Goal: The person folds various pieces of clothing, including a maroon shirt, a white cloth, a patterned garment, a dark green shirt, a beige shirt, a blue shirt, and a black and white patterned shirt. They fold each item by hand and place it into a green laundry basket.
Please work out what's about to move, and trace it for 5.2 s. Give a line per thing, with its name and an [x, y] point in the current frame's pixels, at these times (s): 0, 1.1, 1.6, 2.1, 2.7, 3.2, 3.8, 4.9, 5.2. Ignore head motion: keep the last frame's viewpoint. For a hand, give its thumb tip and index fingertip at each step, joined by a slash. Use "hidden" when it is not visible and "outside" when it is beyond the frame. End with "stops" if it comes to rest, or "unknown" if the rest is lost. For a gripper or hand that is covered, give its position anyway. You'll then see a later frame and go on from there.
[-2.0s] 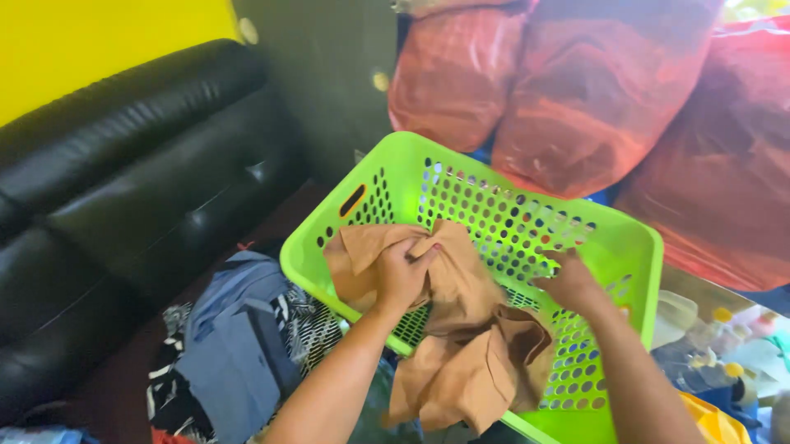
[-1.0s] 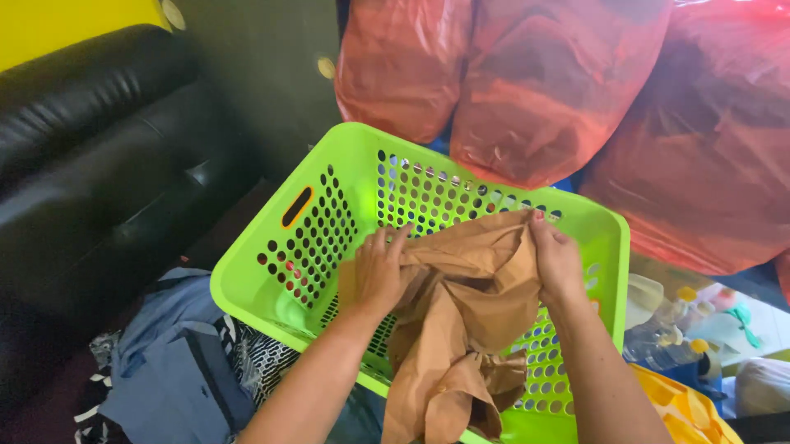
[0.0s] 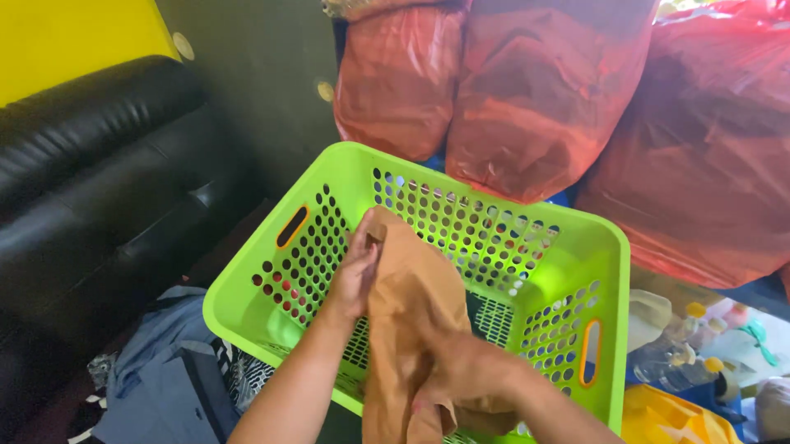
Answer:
tan shirt: [413, 321] [456, 310] [447, 338] [449, 329] [462, 326] [452, 320] [457, 324] [442, 333] [444, 339]
left hand: [382, 256]/[377, 213] [425, 347]/[427, 325] [445, 327]/[445, 260] [407, 270]/[404, 268] [436, 316]/[437, 296] [432, 308]/[440, 294] [421, 294]/[423, 274] [407, 284]/[416, 273] [435, 315]/[426, 283]
right hand: [427, 407]/[399, 322] [553, 256]/[551, 227] [484, 298]/[468, 283] [500, 266]/[503, 251] [539, 254]/[533, 249] [546, 253]/[567, 227] [527, 263]/[514, 246] [489, 290]/[457, 277] [476, 296]/[464, 288]

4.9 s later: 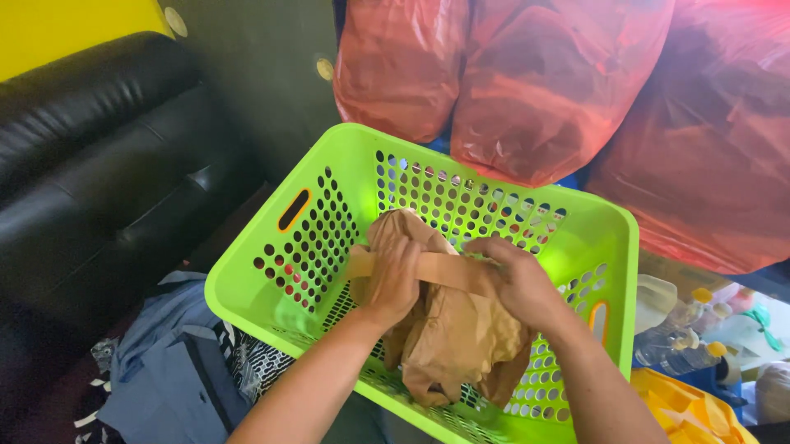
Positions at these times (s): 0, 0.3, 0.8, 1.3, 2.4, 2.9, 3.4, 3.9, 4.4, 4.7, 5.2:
tan shirt: [451, 314] [453, 320] [466, 321] [470, 315] [463, 329] [478, 319] [490, 316] [472, 336] [491, 305] [478, 329] [501, 299]
left hand: [414, 265]/[424, 253] [444, 296]/[434, 264] [448, 289]/[451, 282] [449, 306]/[455, 294] [450, 297]/[448, 298] [449, 304]/[450, 288] [438, 307]/[417, 285] [440, 279]/[447, 275] [435, 270]/[431, 254] [442, 291]/[443, 260] [439, 278]/[433, 281]
right hand: [499, 271]/[466, 258] [486, 277]/[473, 269] [531, 258]/[501, 240] [535, 253]/[532, 251] [479, 307]/[445, 264] [525, 265]/[503, 228] [559, 234]/[554, 234] [453, 306]/[452, 249] [537, 251]/[542, 229] [459, 300]/[452, 231] [550, 228]/[547, 219]

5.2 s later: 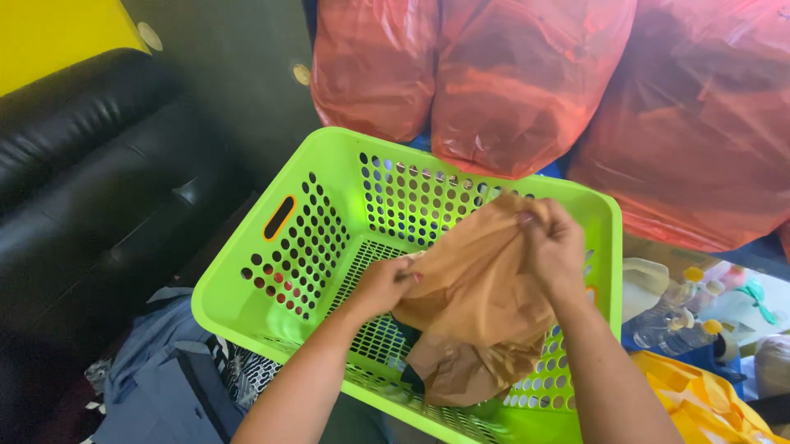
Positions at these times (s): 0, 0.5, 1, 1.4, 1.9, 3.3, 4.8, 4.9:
tan shirt: [479, 296] [469, 341] [475, 304] [471, 340] [485, 309] [471, 361] [466, 320] [465, 329]
left hand: [418, 281]/[413, 284] [430, 281]/[433, 272] [424, 273]/[420, 267] [423, 296]/[424, 281] [400, 264]/[402, 260] [433, 311]/[437, 285] [398, 261]/[407, 253] [409, 272]/[413, 263]
right hand: [520, 222]/[515, 214] [427, 297]/[411, 249] [509, 227]/[517, 212] [440, 294]/[422, 267] [556, 221]/[560, 204] [439, 334]/[420, 256] [506, 262]/[494, 206] [463, 293]/[445, 224]

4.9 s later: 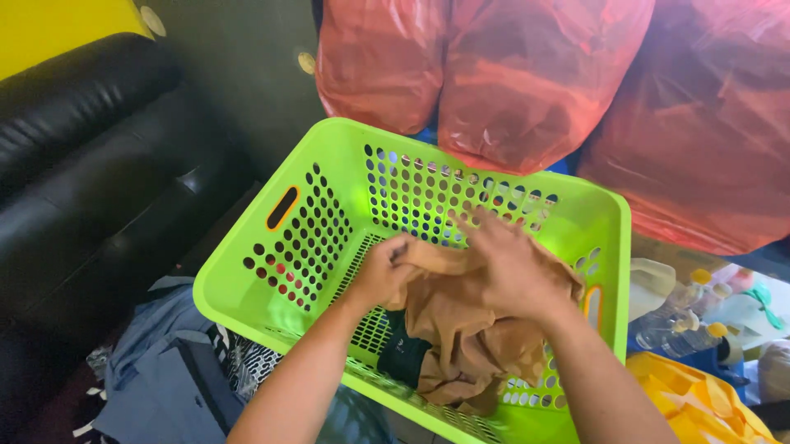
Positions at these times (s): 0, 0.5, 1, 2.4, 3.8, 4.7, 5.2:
tan shirt: [472, 321] [480, 298] [452, 295] [429, 281] [420, 267] [454, 293] [439, 293]
left hand: [416, 262]/[420, 252] [439, 320]/[433, 280] [395, 234]/[404, 232] [377, 223]/[384, 225] [349, 213]/[358, 210] [415, 257]/[426, 248] [391, 229]/[399, 210]
right hand: [471, 285]/[455, 214] [502, 236]/[496, 201] [454, 256]/[494, 178] [441, 274]/[425, 248] [444, 271]/[451, 251] [492, 214]/[492, 205] [453, 270]/[449, 268]

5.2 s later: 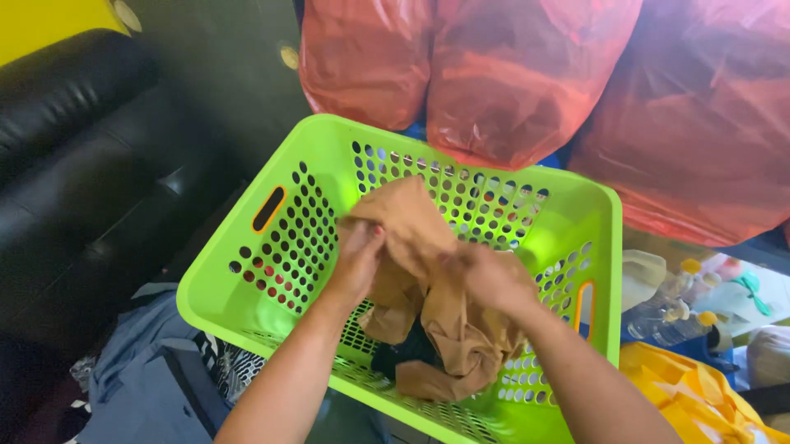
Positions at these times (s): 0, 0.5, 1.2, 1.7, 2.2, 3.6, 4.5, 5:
tan shirt: [438, 290] [454, 286] [461, 278] [447, 289] [423, 296] [466, 264] [334, 279] [324, 277]
left hand: [388, 225]/[396, 205] [439, 305]/[446, 280] [386, 231]/[391, 208] [380, 249]/[384, 233] [405, 245]/[397, 225] [441, 295]/[413, 231] [380, 255]/[393, 231] [249, 392]/[187, 378]
right hand: [452, 266]/[448, 263] [505, 203]/[488, 215] [532, 199]/[523, 209] [497, 217]/[515, 183] [446, 257]/[447, 262] [510, 231]/[500, 203] [452, 281]/[443, 260] [320, 348]/[297, 325]

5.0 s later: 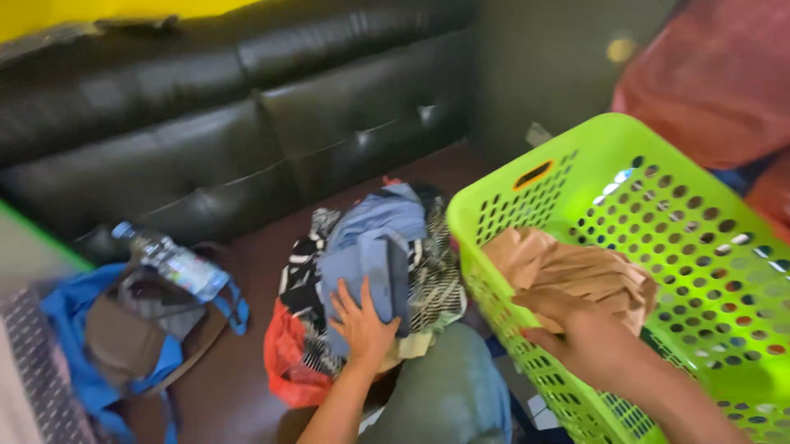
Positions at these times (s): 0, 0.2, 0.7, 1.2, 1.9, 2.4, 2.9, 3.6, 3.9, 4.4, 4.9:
blue shirt with dark trim: [368, 265] [374, 252] [416, 294] [463, 342] [551, 263] [642, 352] [624, 414] outside outside outside outside
black and white line-patterned shirt: [434, 281] [434, 281] [434, 281] [434, 281] [420, 290] [417, 307] [400, 296] stops
left hand: [399, 321]/[368, 278] [370, 320]/[359, 285] [361, 328]/[374, 325] [393, 264]/[410, 275] [533, 216]/[527, 150] outside unknown
right hand: [530, 339]/[516, 306] [434, 327]/[427, 297] [455, 330]/[447, 319] outside/[538, 407] [586, 348]/[596, 315] outside/[775, 443] outside outside outside outside [749, 393]/[782, 377]

